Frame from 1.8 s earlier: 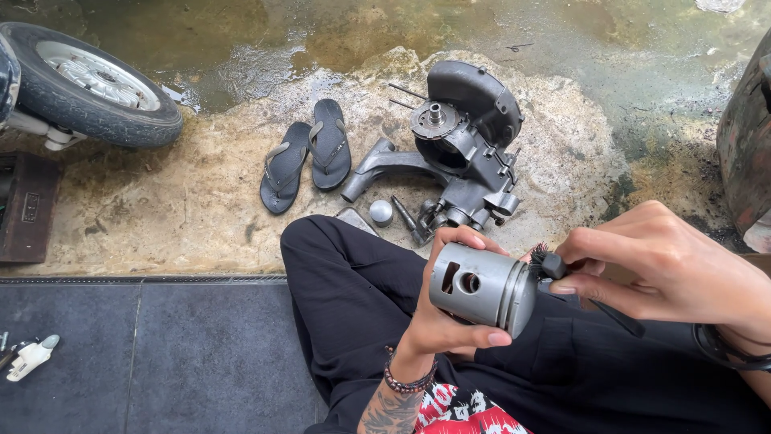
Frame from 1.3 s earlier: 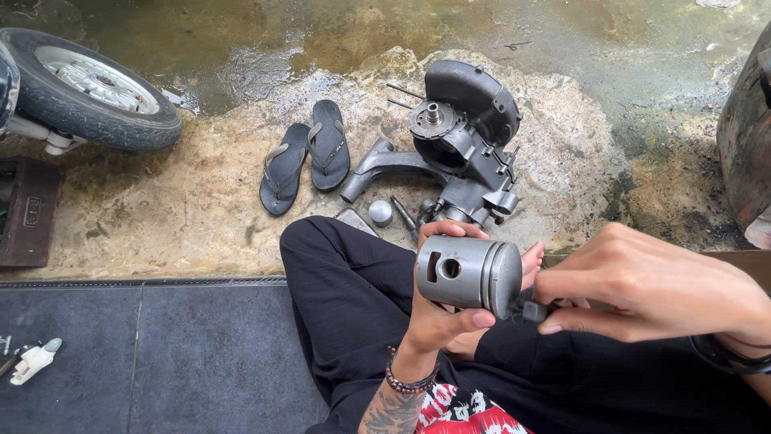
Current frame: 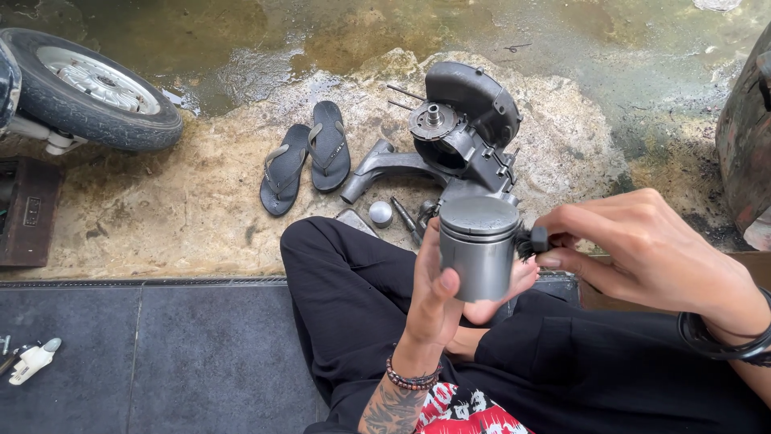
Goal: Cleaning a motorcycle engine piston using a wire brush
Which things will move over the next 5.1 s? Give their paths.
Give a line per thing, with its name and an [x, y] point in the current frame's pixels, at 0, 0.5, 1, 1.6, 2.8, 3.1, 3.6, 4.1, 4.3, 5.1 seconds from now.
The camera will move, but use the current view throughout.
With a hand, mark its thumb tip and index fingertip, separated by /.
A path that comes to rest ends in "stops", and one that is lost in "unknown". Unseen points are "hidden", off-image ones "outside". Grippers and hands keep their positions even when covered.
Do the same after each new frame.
silver metal piston: [478, 247] [486, 269] [482, 280] [487, 291] [479, 279] [474, 282] [485, 263] [483, 249] [487, 252] [481, 270]
black wire brush: [548, 241] [572, 221] [575, 241] [585, 228] [587, 225] [589, 213] [595, 221] [586, 222] [588, 221] [568, 251]
left hand: [454, 274]/[470, 221] [485, 306]/[467, 216] [494, 314]/[472, 220] [468, 303]/[481, 236] [472, 305]/[480, 228] [463, 305]/[479, 234] [514, 300]/[465, 213] [513, 271]/[465, 206] [507, 270]/[461, 206] [489, 291]/[469, 224]
right hand: [545, 261]/[547, 235] [568, 251]/[531, 220] [545, 328]/[540, 282] [555, 306]/[549, 257] [540, 299]/[550, 255] [541, 285]/[556, 239] [542, 293]/[555, 251] [511, 288]/[535, 254] [512, 285]/[541, 252] [541, 265]/[555, 246]

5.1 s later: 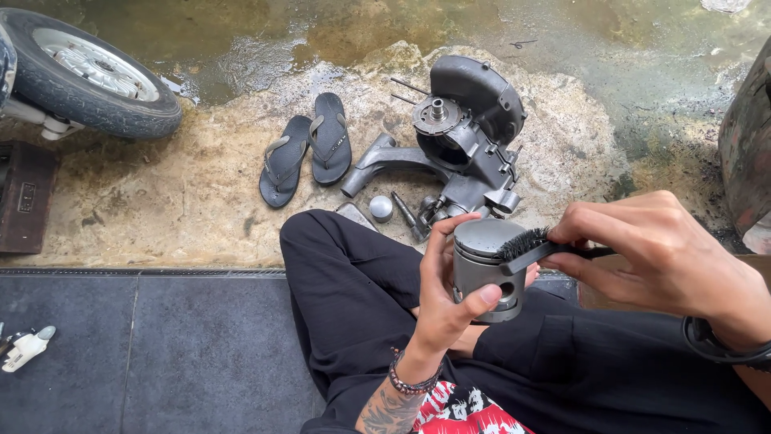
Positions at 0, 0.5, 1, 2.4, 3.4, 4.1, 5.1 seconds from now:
black wire brush: [578, 251] [579, 255] [579, 246] [610, 228] [562, 262] [579, 255] [567, 281]
left hand: [498, 289]/[477, 221] [503, 286]/[475, 220] [495, 285]/[468, 222] [507, 294]/[479, 230] [524, 283]/[476, 215] [464, 279]/[481, 214] [498, 291]/[463, 227]
right hand: [550, 264]/[565, 245] [552, 268]/[572, 253] [554, 262]/[564, 240] [556, 262]/[565, 245] [533, 277]/[548, 262] [546, 281]/[563, 253] [542, 300]/[540, 263]

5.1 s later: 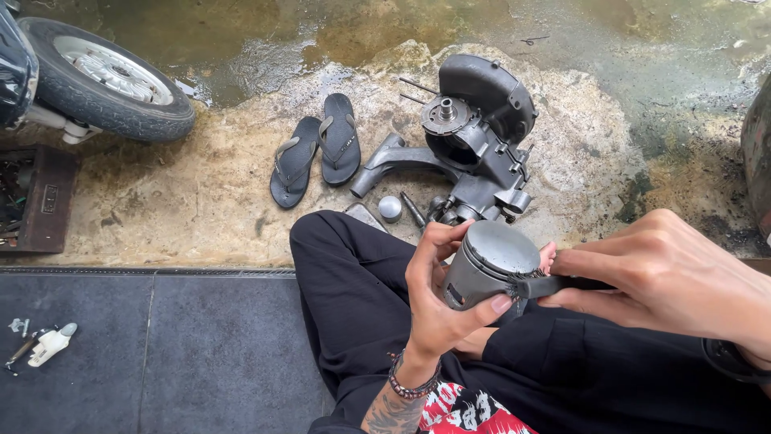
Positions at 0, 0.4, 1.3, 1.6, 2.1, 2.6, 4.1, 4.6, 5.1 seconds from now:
silver metal piston: [489, 268] [476, 282] [480, 286] [482, 282] [481, 277] [481, 263] [485, 277] [478, 286] [495, 302]
black wire brush: [578, 285] [589, 269] [600, 225] [605, 227] [624, 211] [621, 221] [630, 237] [629, 237] [638, 206]
left hand: [506, 295]/[471, 230] [458, 288]/[477, 241] [477, 322]/[483, 227] [500, 323]/[472, 226] [508, 319]/[463, 226] [518, 301]/[455, 215] [458, 286]/[482, 230] [432, 291]/[485, 241] [512, 350]/[469, 245]
right hand: [552, 304]/[551, 266] [556, 289]/[569, 263] [548, 305]/[567, 246] [548, 305]/[573, 249] [550, 275]/[585, 230] [538, 289]/[581, 243] [540, 293]/[588, 254] [547, 295]/[588, 252] [572, 233]/[599, 205]

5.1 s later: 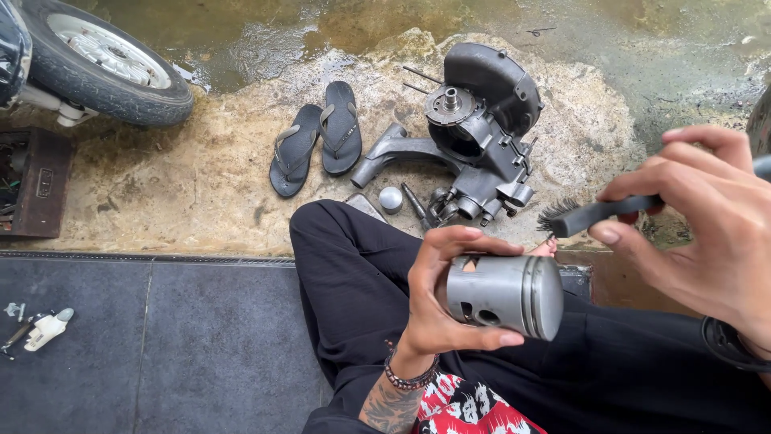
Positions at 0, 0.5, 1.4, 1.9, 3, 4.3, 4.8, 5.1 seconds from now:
silver metal piston: [504, 295] [502, 300] [509, 329] [466, 238] [475, 262] [488, 252] [480, 243] [479, 245]
black wire brush: [653, 200] [643, 228] [616, 195] [609, 203] [569, 207] [593, 240] [614, 219] [594, 238]
left hand: [519, 343]/[478, 236] [520, 342]/[466, 249] [503, 336]/[491, 297] [421, 221]/[477, 216] [408, 237]/[548, 263] [518, 284]/[480, 216] [524, 269]/[462, 209] [514, 275]/[455, 208]
right hand: [583, 227]/[612, 199] [557, 343]/[591, 280] [519, 286]/[573, 251] [563, 254]/[565, 210] [550, 231]/[546, 208] [548, 266]/[567, 246] [554, 238]/[579, 224] [540, 261]/[561, 244]

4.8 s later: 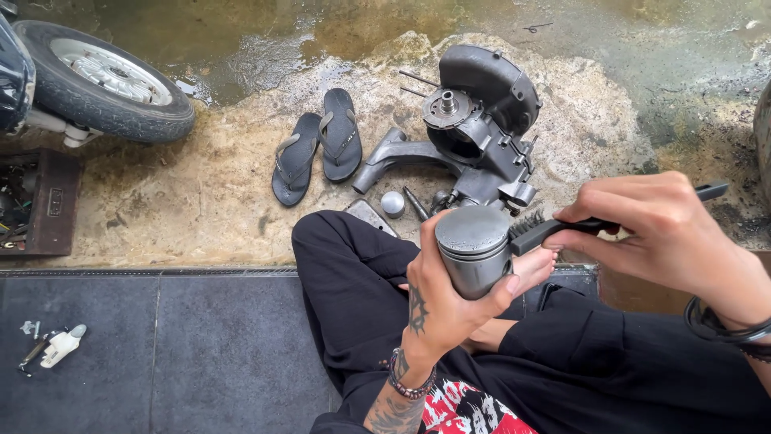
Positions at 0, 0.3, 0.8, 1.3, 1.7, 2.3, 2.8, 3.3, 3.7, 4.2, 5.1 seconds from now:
silver metal piston: [475, 251] [474, 252] [520, 279] [473, 282] [475, 290] [487, 286] [485, 255] [506, 276] [467, 310] [485, 280] [474, 277]
black wire brush: [608, 222] [590, 242] [597, 261] [608, 223] [589, 216] [612, 228] [600, 240] [608, 254] [636, 235] [584, 260] [579, 250]
left hand: [519, 277]/[456, 217] [511, 281]/[449, 216] [536, 309]/[526, 245] [488, 317]/[493, 247] [486, 327]/[490, 242] [501, 333]/[491, 236] [527, 291]/[465, 218] [514, 305]/[514, 227] [432, 329]/[468, 253] [456, 298]/[491, 220] [474, 311]/[463, 223]
right hand: [549, 244]/[574, 228] [535, 267]/[557, 249] [539, 291]/[558, 262] [554, 243]/[573, 220] [562, 249]/[556, 220] [566, 259]/[569, 225] [530, 266]/[544, 235] [551, 282]/[557, 245] [574, 264]/[582, 226] [567, 278]/[569, 249] [552, 268]/[555, 250]

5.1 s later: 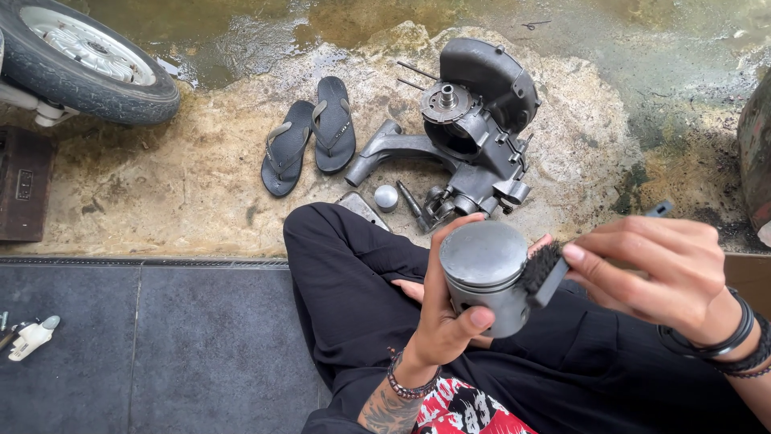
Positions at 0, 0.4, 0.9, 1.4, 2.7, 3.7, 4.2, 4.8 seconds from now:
silver metal piston: [484, 277] [477, 255] [482, 289] [479, 289] [479, 274] [479, 262] [469, 293] [448, 295]
black wire brush: [593, 253] [589, 266] [596, 257] [584, 250] [573, 267] [563, 260] [569, 273] [575, 222]
left hand: [486, 314]/[471, 221] [502, 290]/[446, 211] [494, 335]/[497, 231] [477, 330]/[502, 243] [514, 314]/[444, 227] [499, 301]/[464, 217] [458, 335]/[477, 242] [421, 317]/[480, 248]
right hand: [564, 270]/[568, 252] [548, 282]/[545, 269] [563, 272]/[564, 262] [554, 265]/[554, 251] [553, 284]/[557, 265] [537, 280]/[551, 262] [551, 295]/[559, 271] [555, 232]/[560, 213]

